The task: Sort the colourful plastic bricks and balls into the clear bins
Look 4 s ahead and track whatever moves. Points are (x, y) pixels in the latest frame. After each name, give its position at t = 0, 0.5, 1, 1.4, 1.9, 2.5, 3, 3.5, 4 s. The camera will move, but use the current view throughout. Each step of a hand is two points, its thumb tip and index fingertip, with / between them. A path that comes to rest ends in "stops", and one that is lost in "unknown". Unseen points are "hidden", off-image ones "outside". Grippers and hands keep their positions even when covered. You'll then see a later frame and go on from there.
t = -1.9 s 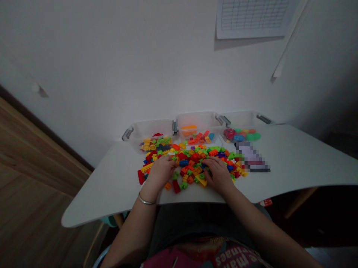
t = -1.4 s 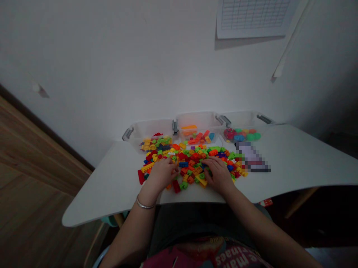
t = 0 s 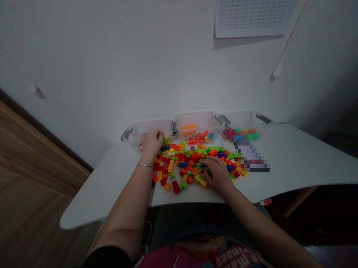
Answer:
round yellow plastic piece: hidden hidden hidden (173, 146) (186, 160) (203, 158) (244, 121) hidden hidden
left hand: (161, 134)/(162, 135) (165, 140)/(167, 139) (171, 150)/(170, 151) (170, 145)/(170, 146) (183, 161)/(183, 162) (190, 167)/(191, 158) (187, 168)/(188, 159) stops
right hand: (205, 169)/(200, 163) (205, 169)/(199, 162) (205, 169)/(200, 162) (205, 169)/(200, 163) (201, 168)/(197, 161) (205, 160)/(204, 155) (243, 123)/(242, 118) unknown

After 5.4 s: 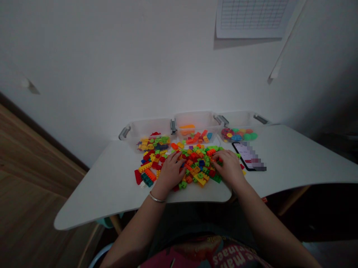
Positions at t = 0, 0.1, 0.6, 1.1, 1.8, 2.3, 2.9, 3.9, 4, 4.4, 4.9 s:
left hand: (185, 167)/(187, 161) (185, 167)/(186, 160) (185, 165)/(186, 158) (199, 170)/(201, 166) (153, 135)/(153, 131) (155, 136)/(155, 137) (181, 159)/(184, 155) (199, 175)/(200, 175) (199, 175)/(199, 174) (200, 174)/(200, 173) (160, 140)/(160, 134)
right hand: (213, 161)/(214, 161) (213, 160)/(214, 160) (201, 171)/(201, 172) (200, 172)/(202, 173) (208, 173)/(204, 170) (207, 174)/(204, 170) (210, 173)/(202, 168) (210, 172)/(204, 167) stops

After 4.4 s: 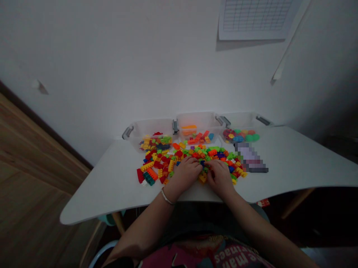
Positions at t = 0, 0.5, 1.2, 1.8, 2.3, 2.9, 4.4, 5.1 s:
left hand: (200, 172)/(201, 171) (162, 138)/(163, 133) (160, 135)/(160, 136) (182, 143)/(185, 137) (198, 154)/(204, 149) (195, 149)/(193, 149) (158, 132)/(161, 131) (165, 138)/(164, 132)

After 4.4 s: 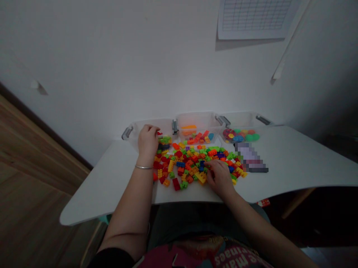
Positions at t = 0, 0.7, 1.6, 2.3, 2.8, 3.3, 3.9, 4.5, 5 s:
small red brick: hidden hidden hidden hidden hidden hidden hidden (185, 148) (152, 131)
left hand: (157, 132)/(160, 131) (164, 139)/(163, 132) (188, 161)/(191, 159) (189, 155)/(189, 158) (189, 154)/(189, 155) (189, 156)/(190, 157) (191, 157)/(188, 158) (186, 148)/(185, 151) (155, 131)/(154, 131)
right hand: (210, 171)/(204, 165) (210, 171)/(204, 165) (209, 171)/(204, 165) (210, 171)/(204, 165) (209, 171)/(204, 165) (198, 179)/(195, 172) stops

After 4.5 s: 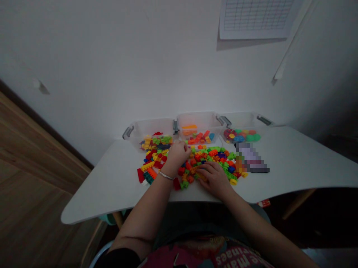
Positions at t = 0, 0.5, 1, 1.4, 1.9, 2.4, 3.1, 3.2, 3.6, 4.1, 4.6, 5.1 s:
small red brick: (186, 148) (154, 131) hidden hidden hidden hidden hidden hidden hidden hidden hidden hidden
bright green brick: hidden hidden hidden hidden hidden hidden hidden hidden (205, 151) (187, 157) (186, 160) (173, 148)
left hand: (186, 148)/(186, 151) (156, 131)/(155, 131) (157, 134)/(157, 137) (169, 144)/(169, 138) (190, 165)/(192, 159) (187, 165)/(190, 159) (182, 165)/(186, 159) (182, 165)/(186, 159) (182, 165)/(186, 159) (183, 161)/(184, 154) (183, 163)/(185, 160) (172, 149)/(172, 145)
right hand: (199, 177)/(196, 171) (198, 177)/(195, 171) (198, 177)/(195, 171) (197, 177)/(194, 169) (196, 177)/(193, 169) (204, 166)/(200, 160) (203, 154)/(200, 149) (202, 153)/(200, 149) (203, 153)/(200, 149) (192, 159)/(189, 156) (193, 163)/(189, 162) (195, 169)/(191, 169)

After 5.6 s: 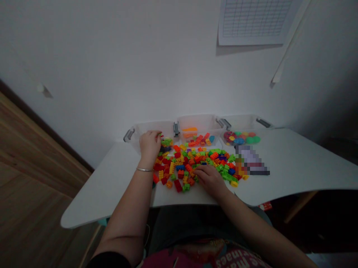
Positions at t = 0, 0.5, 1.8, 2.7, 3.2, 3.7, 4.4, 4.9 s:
bright green brick: (166, 142) (156, 134) hidden hidden hidden hidden hidden hidden
small red-orange brick: hidden hidden (190, 174) (154, 139) hidden hidden hidden hidden
left hand: (158, 136)/(161, 133) (164, 136)/(163, 136) (197, 173)/(198, 172) (153, 138)/(157, 136) (163, 139)/(162, 136) (190, 165)/(193, 156) (193, 171)/(195, 168) (193, 171)/(195, 168)
right hand: (198, 173)/(192, 173) (198, 173)/(193, 173) (197, 173)/(195, 173) (200, 172)/(194, 169) (204, 172)/(197, 168) (205, 172)/(197, 168) (212, 168)/(207, 163) (231, 171)/(231, 166)

